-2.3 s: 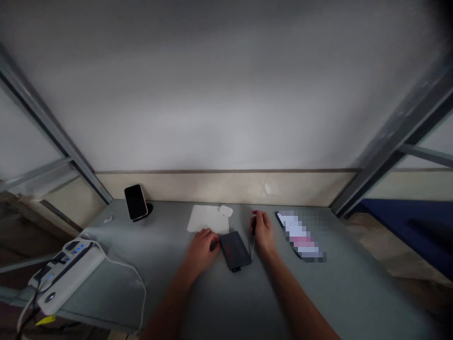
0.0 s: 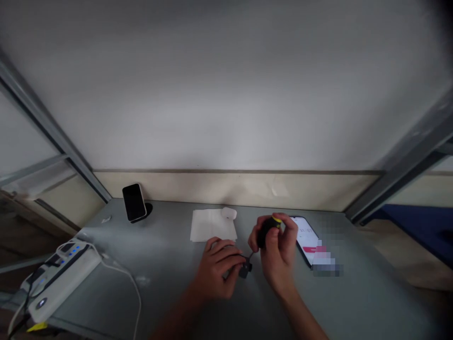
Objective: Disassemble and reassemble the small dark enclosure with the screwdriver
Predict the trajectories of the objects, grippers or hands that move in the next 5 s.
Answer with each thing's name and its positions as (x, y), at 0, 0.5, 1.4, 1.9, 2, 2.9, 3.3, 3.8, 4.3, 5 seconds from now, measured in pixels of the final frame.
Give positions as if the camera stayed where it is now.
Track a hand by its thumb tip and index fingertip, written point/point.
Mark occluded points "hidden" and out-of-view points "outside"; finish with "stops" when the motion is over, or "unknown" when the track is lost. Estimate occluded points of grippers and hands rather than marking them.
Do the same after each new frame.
small dark enclosure: (238, 265) (236, 269) (242, 267) (245, 263) (245, 263) (246, 266) stops
black and yellow screwdriver: (264, 234) (257, 234) (257, 243) (250, 241) (251, 241) (253, 238) (259, 234) (256, 236) (254, 238) (258, 234)
right hand: (273, 227)/(273, 219) (263, 230)/(262, 219) (253, 233)/(258, 227) (246, 240)/(249, 235) (244, 235)/(249, 234) (262, 219)/(256, 222) (272, 215)/(262, 219) (265, 211)/(255, 224) (263, 210)/(257, 226) (264, 205)/(255, 220)

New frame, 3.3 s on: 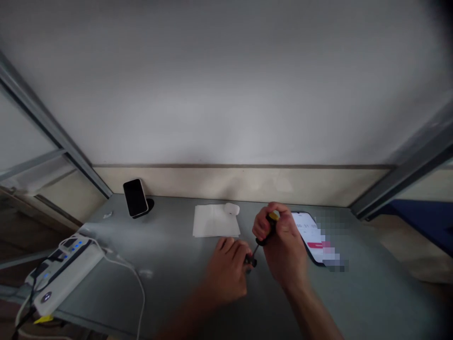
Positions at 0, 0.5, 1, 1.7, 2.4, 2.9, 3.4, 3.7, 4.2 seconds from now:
small dark enclosure: (249, 261) (250, 260) (249, 260) (251, 261) (247, 259) (248, 259) (244, 254) (234, 253) (234, 253)
left hand: (243, 263)/(251, 259) (242, 263)/(251, 260) (241, 263)/(250, 260) (244, 264)/(250, 263) (244, 260)/(249, 261) (247, 258)/(254, 255) (249, 257)/(251, 265) (213, 227)/(218, 226) (202, 224)/(206, 225)
right hand: (280, 211)/(268, 214) (272, 206)/(261, 219) (270, 206)/(263, 222) (271, 200)/(261, 216) (283, 196)/(278, 208) (279, 198)/(278, 211) (281, 205)/(281, 213) (276, 212)/(282, 218) (276, 216)/(282, 219)

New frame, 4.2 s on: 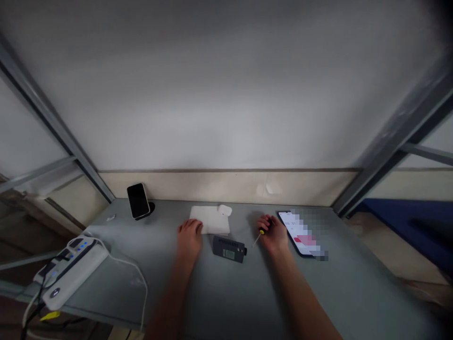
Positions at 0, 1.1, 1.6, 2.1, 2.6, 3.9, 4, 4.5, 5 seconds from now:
small dark enclosure: (229, 249) (236, 249) (238, 250) (231, 250) (235, 251) (235, 251) (236, 250) (235, 251) (242, 253)
black and yellow screwdriver: (263, 230) (248, 219) (248, 220) (225, 226) (230, 228) (231, 225) (232, 224) (235, 225) (244, 223)
left hand: (200, 225)/(204, 225) (238, 251)/(241, 243) (240, 251)/(243, 244) (235, 250)/(241, 244) (240, 254)/(243, 246) (240, 252)/(242, 243) (240, 253)/(240, 245) (240, 253)/(240, 245) (231, 247)/(234, 249)
right hand: (266, 215)/(272, 218) (245, 212)/(254, 201) (245, 212)/(251, 201) (224, 225)/(221, 222) (237, 213)/(227, 224) (230, 217)/(230, 220) (234, 217)/(231, 220) (239, 221)/(234, 222) (251, 209)/(251, 209)

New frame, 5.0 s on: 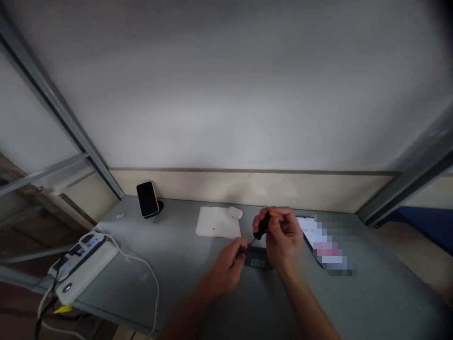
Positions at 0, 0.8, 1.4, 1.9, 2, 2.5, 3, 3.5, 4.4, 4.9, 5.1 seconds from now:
black and yellow screwdriver: (263, 228) (273, 226) (273, 227) (273, 227) (275, 227) (277, 226) (281, 226) (275, 227) (261, 219) stops
left hand: (245, 251)/(248, 253) (242, 252)/(243, 256) (242, 246)/(244, 253) (225, 230)/(227, 236) (215, 224)/(218, 228) (205, 224)/(208, 224) (215, 226)/(218, 224) (243, 247)/(244, 240) (245, 248)/(252, 252) (249, 255)/(250, 245) (254, 255)/(255, 250)
right hand: (272, 212)/(271, 213) (282, 209)/(286, 213) (282, 212)/(286, 214) (283, 212)/(287, 215) (283, 212)/(288, 215) (284, 211)/(289, 216) (285, 204)/(288, 207) (274, 205)/(277, 210) (265, 205)/(263, 199) (257, 208)/(257, 201) (263, 210)/(263, 201)

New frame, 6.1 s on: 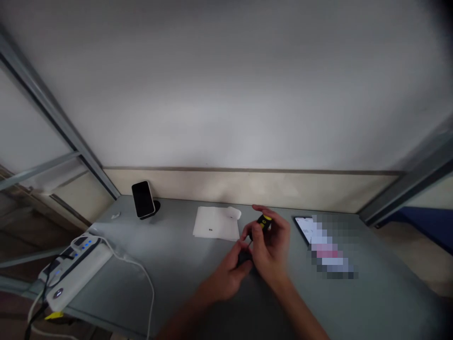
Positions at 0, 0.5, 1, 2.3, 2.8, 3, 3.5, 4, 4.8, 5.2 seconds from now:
black and yellow screwdriver: (260, 228) (260, 227) (255, 231) (261, 232) (255, 232) (255, 234) (260, 235) (253, 233) (252, 235) (250, 231)
right hand: (256, 223)/(262, 215) (258, 223)/(264, 215) (250, 227)/(253, 221) (254, 230)/(252, 225) (250, 232)/(250, 222) (250, 232)/(251, 227) (261, 229)/(254, 221) (257, 229)/(248, 219) (253, 233)/(246, 222) (243, 230)/(245, 213)

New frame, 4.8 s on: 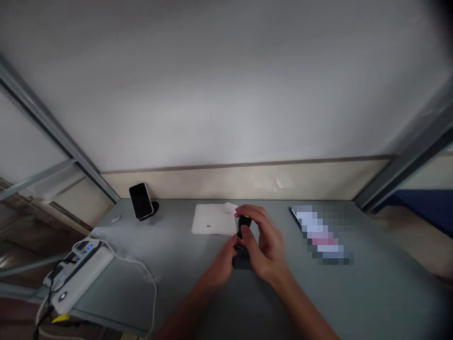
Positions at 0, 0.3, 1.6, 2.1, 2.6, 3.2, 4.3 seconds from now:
black and yellow screwdriver: (243, 228) (242, 224) (246, 223) (247, 222) (253, 221) (269, 216) (262, 217)
left hand: (239, 246)/(249, 248) (240, 247)/(248, 240) (240, 246)/(249, 231) (239, 252)/(249, 231) unknown
right hand: (244, 225)/(236, 215) (236, 224)/(236, 207) (242, 223)/(244, 208) (242, 223)/(246, 208) (249, 219)/(255, 206) (270, 208)/(280, 198) (262, 208)/(270, 201)

